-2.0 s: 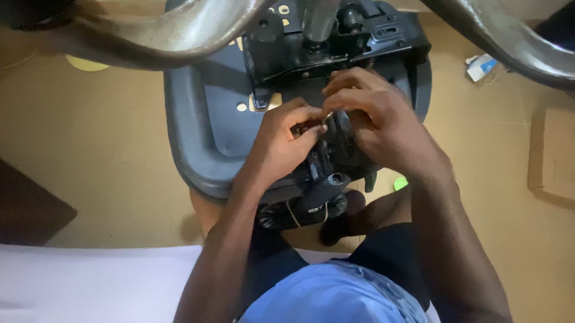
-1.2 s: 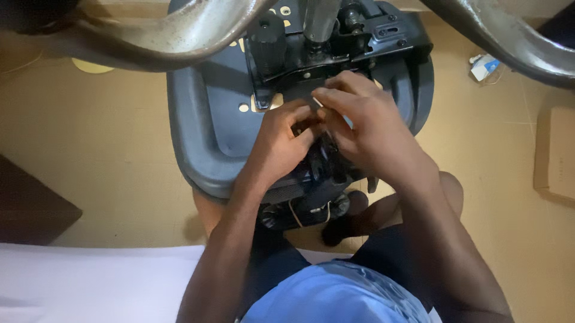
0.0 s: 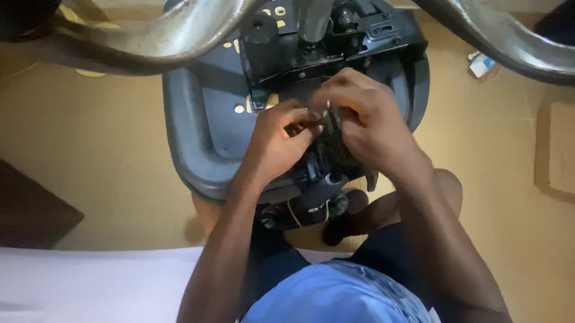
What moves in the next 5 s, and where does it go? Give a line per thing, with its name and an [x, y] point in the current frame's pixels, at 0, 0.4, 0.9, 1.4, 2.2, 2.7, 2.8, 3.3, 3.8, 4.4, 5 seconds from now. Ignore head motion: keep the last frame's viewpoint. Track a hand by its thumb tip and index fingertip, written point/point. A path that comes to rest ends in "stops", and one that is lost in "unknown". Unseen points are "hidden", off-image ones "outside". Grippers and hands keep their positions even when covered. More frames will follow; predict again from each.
silver L-shaped hex key: [328, 108] [321, 100] [300, 120] [369, 105] [374, 109] [327, 106] [318, 102] [303, 99] [302, 92] [308, 99] [307, 102]
left hand: [320, 128]/[320, 119] [314, 127]/[317, 115] [306, 124]/[307, 110] [309, 131]/[312, 119] [312, 130]/[307, 123] [306, 122]/[312, 105] [310, 125]/[313, 109] [316, 123]/[318, 112] [310, 115]/[311, 108] [306, 115]/[305, 112] [304, 115]/[306, 108]
right hand: [341, 110]/[317, 97] [320, 114]/[326, 93] [332, 120]/[315, 120] [386, 81]/[380, 73] [366, 86]/[376, 82] [339, 113]/[331, 91] [332, 107]/[322, 82] [312, 107]/[307, 87] [311, 99]/[308, 74] [314, 105]/[319, 97] [311, 109]/[317, 105]

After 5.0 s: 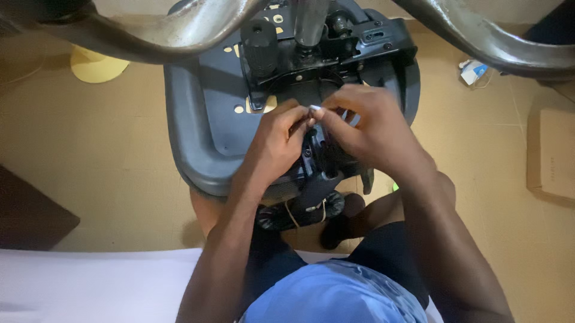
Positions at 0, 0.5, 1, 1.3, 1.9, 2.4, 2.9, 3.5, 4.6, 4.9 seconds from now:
silver L-shaped hex key: [314, 109] [302, 104] [304, 111] hidden hidden hidden hidden hidden hidden hidden
left hand: [311, 122]/[313, 115] [301, 122]/[306, 102] [296, 123]/[300, 121] [299, 127]/[294, 128] [301, 125]/[305, 124] [300, 129]/[309, 124] [304, 122]/[306, 117] [298, 130]/[310, 127] [302, 122]/[304, 120] [306, 126]/[314, 119]
right hand: [318, 116]/[324, 113] [378, 92]/[370, 90] [366, 110]/[361, 108] [365, 108]/[363, 109] [363, 107]/[360, 109] [365, 108]/[363, 106] [365, 107]/[360, 107] [364, 110]/[359, 110] [367, 107]/[363, 107] [366, 108]/[363, 106]

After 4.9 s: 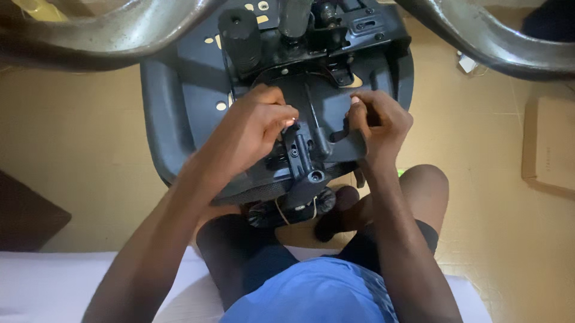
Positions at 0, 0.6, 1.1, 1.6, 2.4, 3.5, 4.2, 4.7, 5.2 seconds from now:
silver L-shaped hex key: hidden [294, 119] [290, 118] [285, 116] [287, 135] hidden [299, 176] [303, 171] [300, 177]
left hand: [292, 121]/[300, 114] [291, 118]/[299, 116] [283, 124]/[285, 117] [281, 120]/[284, 117] [275, 151]/[295, 148] [309, 152]/[299, 165] [290, 167]/[303, 156] [291, 159]/[299, 153] [302, 153]/[290, 151]

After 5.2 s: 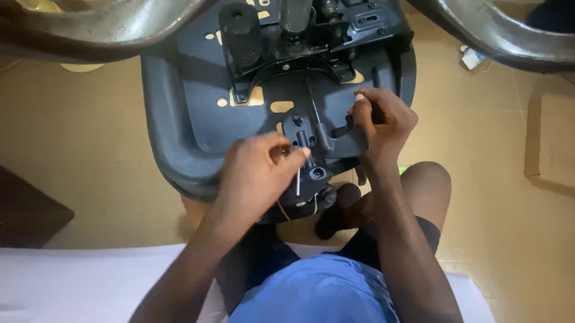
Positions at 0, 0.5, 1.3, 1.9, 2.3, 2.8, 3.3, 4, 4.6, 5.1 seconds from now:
silver L-shaped hex key: [298, 178] [295, 153] [294, 155] [284, 145] [288, 150] [289, 149] [289, 129] [284, 129] [279, 130] [288, 147]
left hand: [301, 153]/[288, 151] [301, 155]/[295, 159] [304, 156]/[288, 164] [281, 151]/[289, 141] [282, 154]/[290, 146] [279, 154]/[293, 148] [276, 150]/[298, 151] [263, 152]/[280, 146] [279, 142]/[279, 138] [283, 150]/[292, 144]
right hand: [362, 97]/[356, 97] [359, 97]/[355, 97] [357, 97]/[355, 95] [357, 95]/[350, 96] [357, 95]/[353, 94] [353, 94]/[350, 94] [352, 94]/[349, 95] [350, 95]/[347, 93] [354, 94]/[349, 93] [358, 95]/[354, 95]

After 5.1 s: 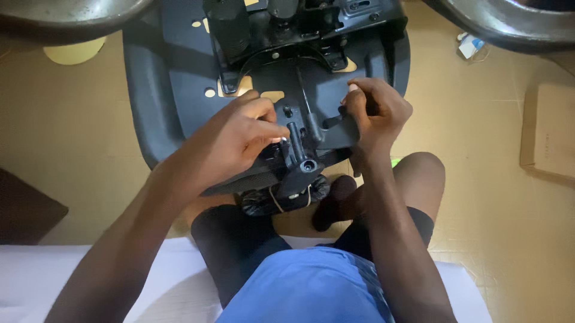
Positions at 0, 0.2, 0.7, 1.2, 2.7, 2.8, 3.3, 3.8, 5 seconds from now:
black chair armrest with mounting bracket: [297, 179] [297, 179] [297, 179] [297, 179] [297, 179] [297, 179] [297, 179] [297, 179] [307, 172]
left hand: [278, 142]/[287, 136] [280, 141]/[291, 136] [291, 144]/[281, 155] [273, 145]/[283, 135] [287, 157]/[286, 155] [286, 148]/[283, 143] [287, 136]/[283, 132] [279, 134]/[274, 136] [289, 128]/[278, 117]
right hand: [355, 87]/[351, 87] [354, 88]/[349, 87] [353, 84]/[347, 85] [352, 85]/[348, 84] [352, 85]/[347, 84] [352, 84]/[349, 82] [354, 83]/[348, 82] [358, 81]/[352, 80] [312, 126]/[309, 102]

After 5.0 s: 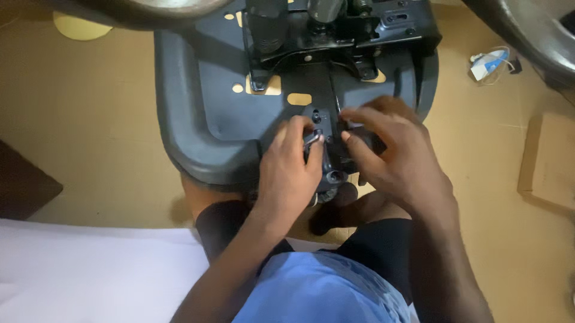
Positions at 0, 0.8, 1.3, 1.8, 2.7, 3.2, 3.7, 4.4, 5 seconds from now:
silver L-shaped hex key: [312, 139] [307, 111] [308, 112] [297, 116] [300, 141] [296, 131] [296, 133] [296, 114] [299, 116]
black chair armrest with mounting bracket: [330, 182] [324, 186] [322, 190] [320, 190] [320, 185] [317, 183] [319, 182] [319, 181] [311, 182]
small black bolt: [316, 118] [316, 118] [316, 118] [316, 118] [316, 118] [313, 131] [315, 126] hidden hidden
left hand: [320, 137]/[310, 125] [311, 112]/[306, 111] [312, 115]/[304, 114] [300, 127]/[293, 133] [305, 137]/[295, 124] [305, 135]/[303, 121] [306, 138]/[309, 127] [305, 134]/[292, 128] [313, 137]/[297, 131]
right hand: [347, 138]/[345, 113] [317, 201]/[344, 181] [314, 202]/[335, 182] [323, 207]/[341, 180] [341, 170]/[348, 153] [318, 133]/[313, 122] [314, 132]/[314, 117] [339, 161]/[339, 158] [321, 168]/[314, 150]

